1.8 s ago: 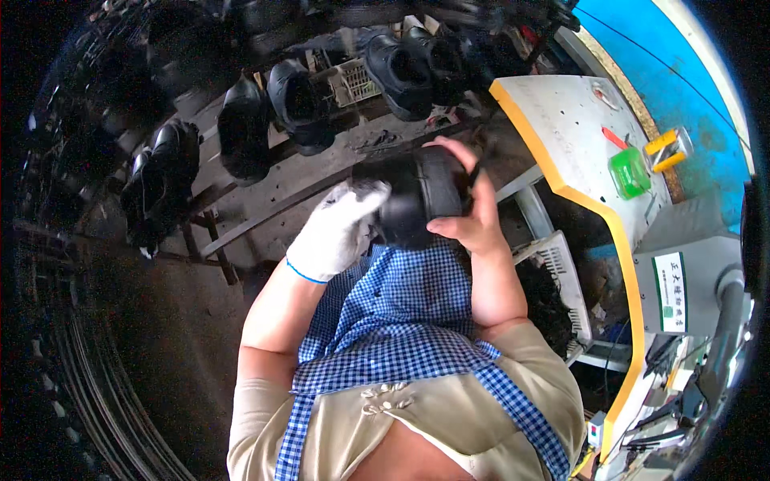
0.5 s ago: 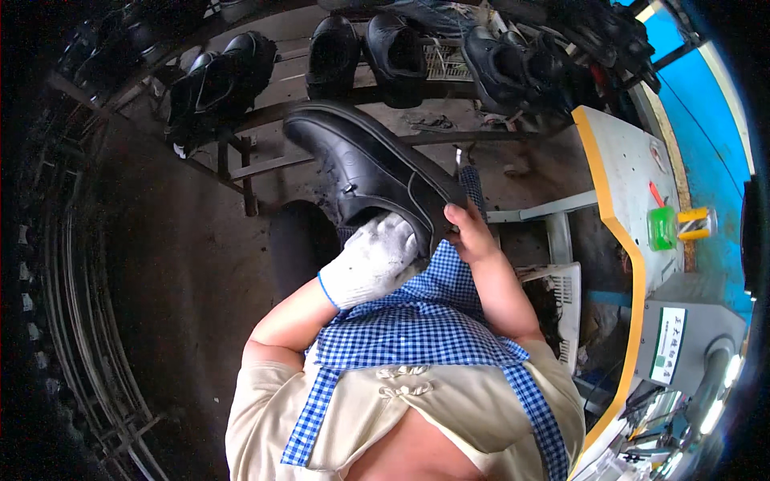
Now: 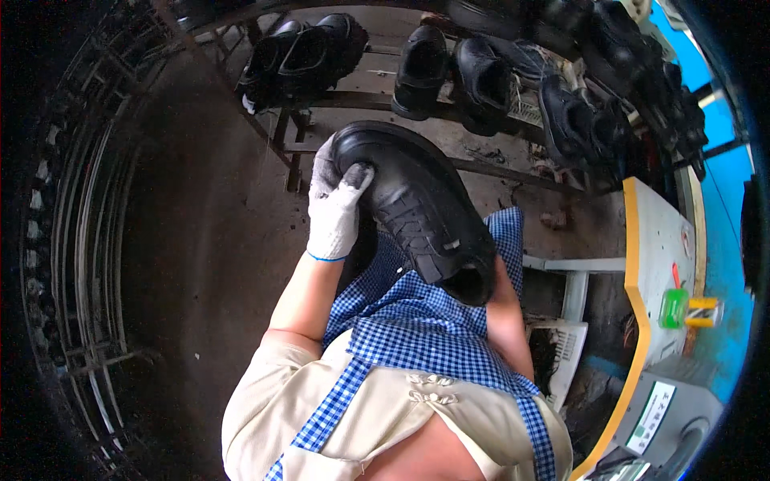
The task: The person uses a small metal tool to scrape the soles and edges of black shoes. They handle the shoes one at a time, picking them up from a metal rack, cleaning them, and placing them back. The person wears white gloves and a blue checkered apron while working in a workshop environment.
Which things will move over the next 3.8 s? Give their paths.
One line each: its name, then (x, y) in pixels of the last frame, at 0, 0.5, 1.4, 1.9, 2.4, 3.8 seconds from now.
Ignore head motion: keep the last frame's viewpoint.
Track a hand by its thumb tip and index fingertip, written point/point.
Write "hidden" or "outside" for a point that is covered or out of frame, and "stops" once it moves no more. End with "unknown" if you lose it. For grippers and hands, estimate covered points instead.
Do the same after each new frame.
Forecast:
black leather shoe: (415, 207) (420, 243) (427, 251) (429, 254) (431, 252) (458, 250)
metal scraping knife with yellow handle: (496, 204) (461, 212) (466, 216) (477, 222) (487, 204) (542, 236)
left hand: (365, 168)/(346, 137) (432, 228)/(424, 174) (442, 241)/(432, 189) (444, 241)/(435, 190) (443, 238)/(434, 188) (471, 238)/(470, 186)
right hand: (486, 256)/(474, 244) (486, 237)/(475, 215) (499, 242)/(483, 223) (510, 245)/(496, 229) (499, 231)/(497, 206) (532, 246)/(535, 218)

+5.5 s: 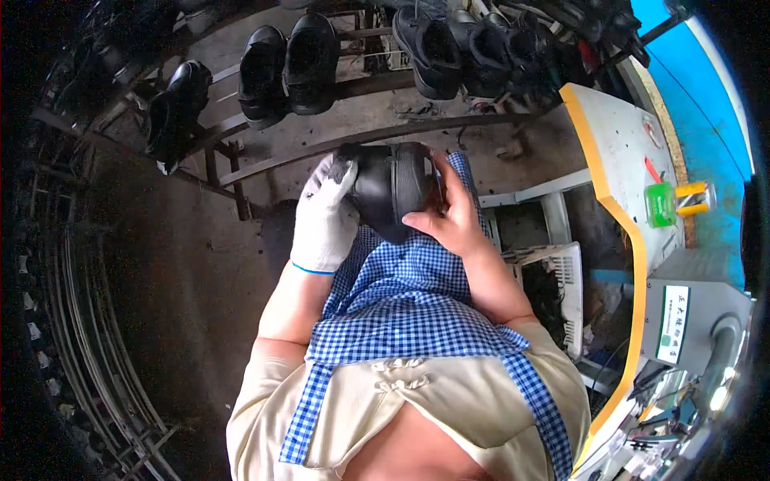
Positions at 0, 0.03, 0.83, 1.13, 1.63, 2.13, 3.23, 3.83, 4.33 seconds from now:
black leather shoe: (387, 189) (385, 191) (369, 194) (362, 185) (377, 203) (362, 177) (330, 174) (361, 185) (356, 173)
metal scraping knife with yellow handle: hidden hidden (464, 154) (428, 206) (408, 210) (398, 176) (371, 159) (438, 190) (458, 197)
left hand: (356, 171)/(360, 160) (360, 176)/(362, 163) (379, 204)/(387, 182) (382, 212)/(383, 197) (382, 217)/(378, 206) (370, 208)/(367, 181) (373, 197)/(364, 174) (392, 211)/(388, 186) (378, 198)/(383, 176)
right hand: (404, 222)/(429, 149) (403, 220)/(427, 148) (415, 179)/(418, 177) (406, 209)/(412, 207) (406, 233)/(412, 230) (414, 200)/(406, 174) (394, 202)/(383, 170) (408, 182)/(409, 177) (426, 201)/(426, 182)

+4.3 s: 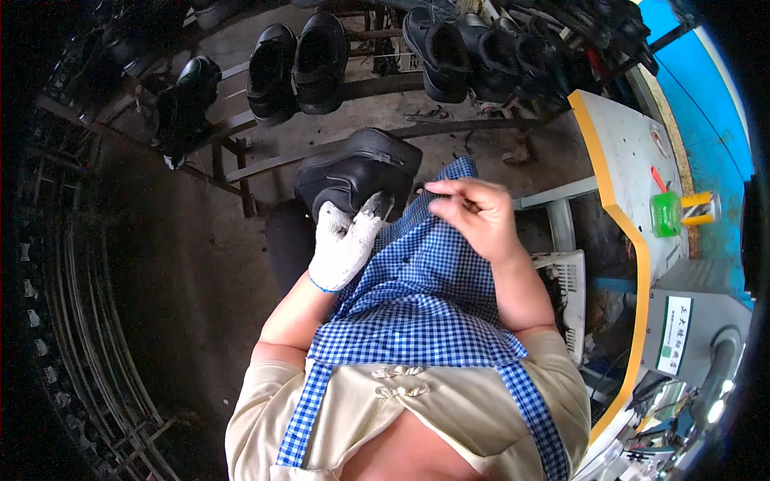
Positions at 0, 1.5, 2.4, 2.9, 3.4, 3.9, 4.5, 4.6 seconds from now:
black leather shoe: (361, 176) (325, 205) (326, 272) (347, 274) (339, 182) (379, 100) (381, 60) (381, 60)
black leather shoe: (321, 63) (321, 63) (321, 63) (321, 63) (321, 63) (315, 50) (348, 100) (348, 118)
metal scraping knife with yellow handle: (463, 202) hidden (401, 249) (422, 232) (417, 204) (414, 185) (413, 154) (428, 164)
left hand: (383, 201)/(388, 179) (279, 204)/(245, 170) (397, 241)/(393, 190) (401, 244)/(401, 195) (288, 117)/(284, 104) (312, 80)/(305, 50) (324, 120)/(320, 111) (318, 136)/(322, 126)
right hand: (431, 206)/(431, 186) (427, 242)/(402, 224) (439, 225)/(434, 217) (435, 221)/(439, 210) (436, 223)/(404, 207) (426, 141)/(386, 148) (401, 171)/(393, 163) (395, 184)/(409, 150)

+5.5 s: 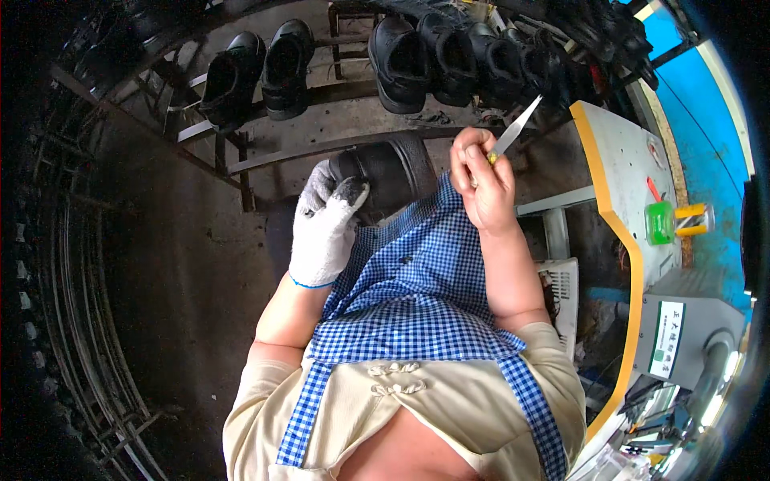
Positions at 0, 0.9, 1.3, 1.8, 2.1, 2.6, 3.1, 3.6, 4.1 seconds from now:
black leather shoe: (379, 177) (344, 193) (332, 234) (358, 246) (368, 254) (379, 258) (345, 174) (341, 65) (344, 64)
black leather shoe: (288, 69) (288, 69) (288, 69) (288, 69) (288, 69) (288, 69) (288, 69) (279, 59) (303, 160)
metal scraping knife with yellow handle: (509, 136) hidden hidden (409, 205) (408, 251) (433, 234) (377, 164) (342, 122) (380, 174)
left hand: (359, 184)/(362, 161) (278, 178)/(258, 153) (350, 215)/(331, 155) (373, 230)/(361, 174) (396, 243)/(394, 193) (403, 249)/(406, 201) (298, 100)/(293, 93) (291, 108)/(279, 88) (278, 171)/(282, 153)
right hand: (469, 150)/(460, 143) (434, 223)/(411, 207) (424, 200)/(412, 180) (422, 215)/(403, 188) (447, 228)/(439, 218) (445, 229)/(450, 212) (385, 230)/(374, 221) (371, 92)/(338, 105) (351, 196)/(360, 144)

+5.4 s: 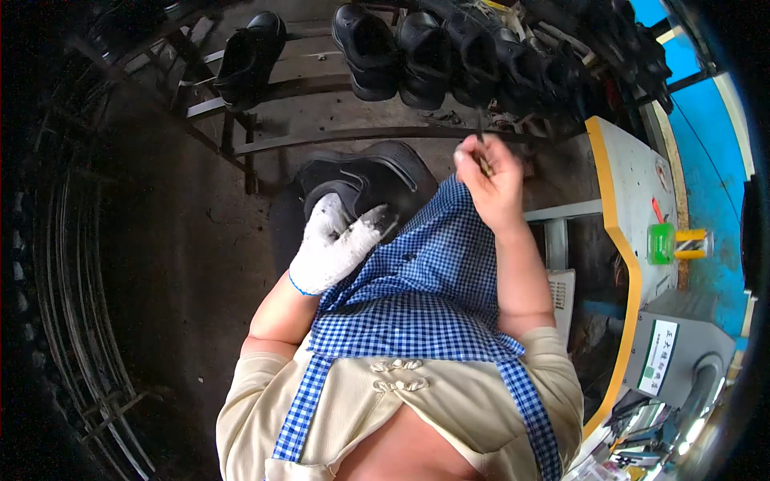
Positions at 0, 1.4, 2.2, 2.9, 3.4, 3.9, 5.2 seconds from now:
black leather shoe: (365, 186) (357, 240) (375, 248) (345, 145) (319, 70) (313, 51) (313, 51)
black leather shoe: (250, 60) (250, 60) (250, 60) (250, 60) (248, 50) (239, 104) (252, 78)
metal scraping knife with yellow handle: (481, 150) (407, 231) (430, 214) (387, 237) (338, 132) (347, 133) hidden
metal shoe rack: (403, 84) (403, 84) (403, 84) (403, 84) (403, 84) (403, 84) (354, 76)
left hand: (387, 219)/(395, 203) (371, 226)/(374, 170) (392, 242)/(397, 187) (258, 108)/(270, 92) (247, 87)/(238, 66) (235, 136)/(223, 124) (221, 99)/(240, 86)
right hand: (458, 155)/(461, 156) (423, 206)/(406, 191) (439, 217)/(447, 204) (399, 190)/(357, 197) (354, 88)/(309, 100) (352, 122)/(333, 141) (500, 98)/(490, 88)

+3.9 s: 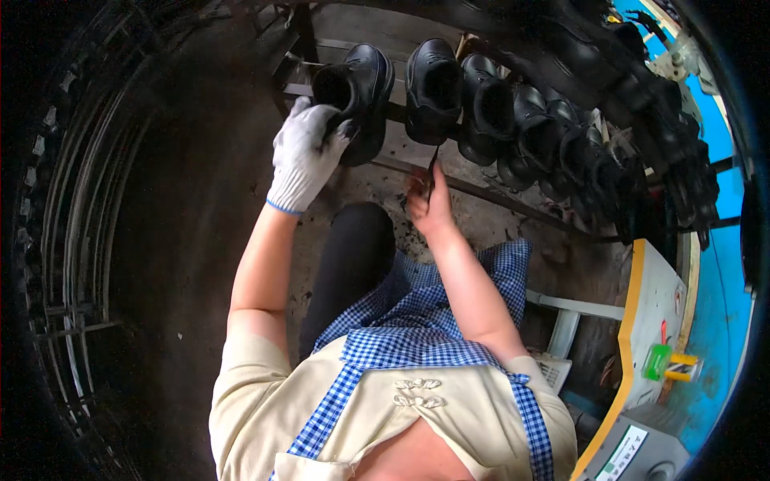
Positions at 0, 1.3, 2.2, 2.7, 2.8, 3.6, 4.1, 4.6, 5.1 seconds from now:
black leather shoe: (529, 135) (529, 135) (500, 172) (406, 158) (398, 154) (334, 162) (235, 184) stops
black leather shoe: (485, 108) (485, 108) (436, 157) (349, 166) (345, 170) (295, 169) (238, 189) stops
black leather shoe: (479, 107) (479, 107) (386, 137) (294, 174) (291, 177) (240, 211) (202, 239) stops
black leather shoe: (433, 90) (433, 90) (327, 142) (250, 187) (249, 195) (197, 248) (175, 273) stops
black leather shoe: (356, 102) (362, 80) (262, 139) (204, 214) (202, 216) (178, 253) (180, 267) (183, 299) (185, 306)
metal scraping knife with yellow handle: (431, 171) hidden hidden (432, 174) hidden hidden hidden hidden (334, 193)
metal shoe rack: (463, 135) (456, 123) (453, 179) (376, 174) (367, 177) (292, 190) (266, 187) (256, 194) (256, 194)
left hand: (341, 129)/(334, 113) (326, 85)/(347, 82) (242, 128)/(255, 119) (187, 201)/(197, 189) (189, 213)/(198, 200) (169, 264)/(177, 253) (175, 312)/(167, 310) (198, 317)/(180, 318) (219, 315)/(207, 316)
right hand: (439, 163)/(415, 173) (564, 188)/(559, 175) (494, 195)/(491, 186) (433, 182)/(424, 175) (427, 176)/(415, 172) (386, 132)/(377, 130) (344, 124)/(343, 123) (318, 121)/(316, 125) (326, 179)/(319, 188)

